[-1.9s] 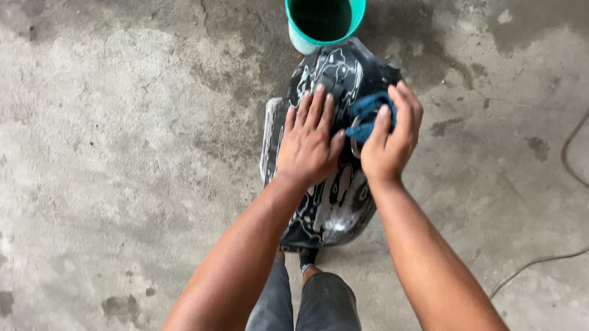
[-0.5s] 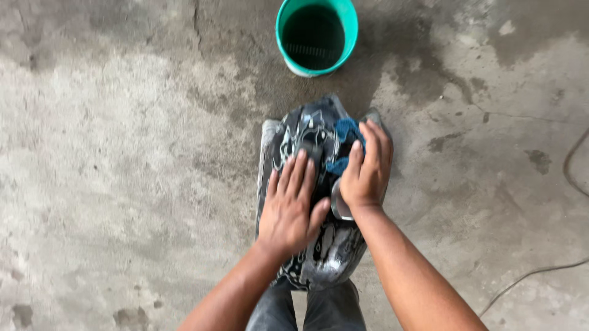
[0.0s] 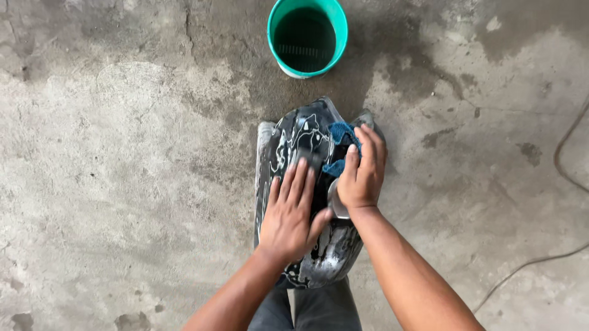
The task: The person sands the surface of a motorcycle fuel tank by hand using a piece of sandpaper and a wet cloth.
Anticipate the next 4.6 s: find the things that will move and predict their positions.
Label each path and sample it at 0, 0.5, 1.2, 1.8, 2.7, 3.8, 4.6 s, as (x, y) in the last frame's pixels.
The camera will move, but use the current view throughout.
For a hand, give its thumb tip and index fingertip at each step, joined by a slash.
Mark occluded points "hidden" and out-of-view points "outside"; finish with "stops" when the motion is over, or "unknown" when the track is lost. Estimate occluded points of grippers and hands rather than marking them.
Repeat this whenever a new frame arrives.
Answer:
grey sandpaper piece: (307, 163) (305, 155) (317, 109) (310, 113) (307, 107) (301, 120) (305, 121)
black motorcycle fuel tank: (318, 195) (314, 188) (319, 189) (317, 193) (311, 193) (307, 190) (310, 186)
left hand: (330, 208)/(307, 165) (333, 196)/(307, 152) (347, 140)/(317, 107) (345, 155)/(313, 116) (344, 136)/(309, 104) (345, 158)/(303, 115) (341, 174)/(309, 122)
right hand: (353, 149)/(357, 131) (347, 157)/(355, 137) (331, 170)/(348, 141) (332, 169)/(345, 140) (330, 166)/(345, 140) (324, 168)/(343, 142) (329, 168)/(344, 140)

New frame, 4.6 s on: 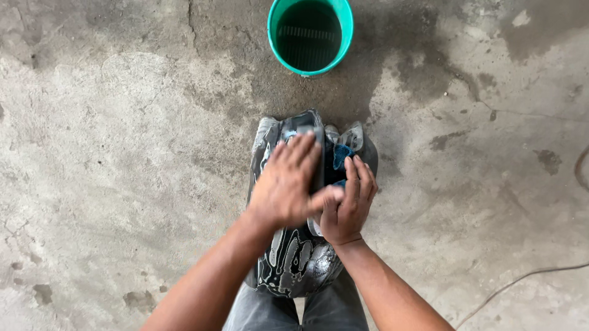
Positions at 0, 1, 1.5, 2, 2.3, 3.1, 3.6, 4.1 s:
grey sandpaper piece: (309, 140) (311, 154) (305, 147) (302, 140) (308, 145) (291, 126) (288, 133) (289, 132)
black motorcycle fuel tank: (311, 204) (307, 208) (306, 212) (307, 211) (307, 210) (303, 212) stops
blue cloth: (341, 164) (338, 170) (336, 171) (339, 169) (339, 167) (337, 177) stops
left hand: (343, 196)/(313, 139) (345, 212)/(312, 148) (346, 192)/(313, 137) (341, 189)/(306, 135) (346, 204)/(314, 144) (324, 148)/(297, 121) (303, 168)/(293, 134) (307, 173)/(297, 140)

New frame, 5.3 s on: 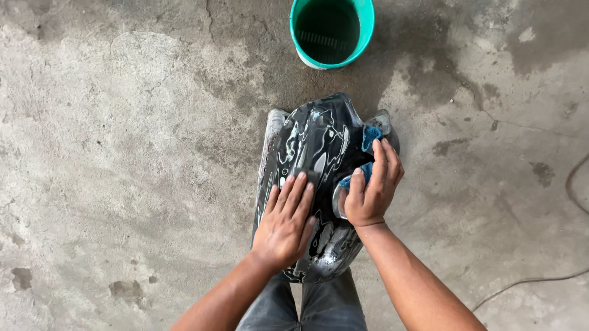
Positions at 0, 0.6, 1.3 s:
grey sandpaper piece: (305, 180) (319, 129) (318, 134)
left hand: (315, 220)/(311, 181) (327, 173)/(322, 135) (329, 180)/(321, 142)
right hand: (360, 169)/(379, 140) (354, 170)/(366, 141) (357, 175)/(370, 146)

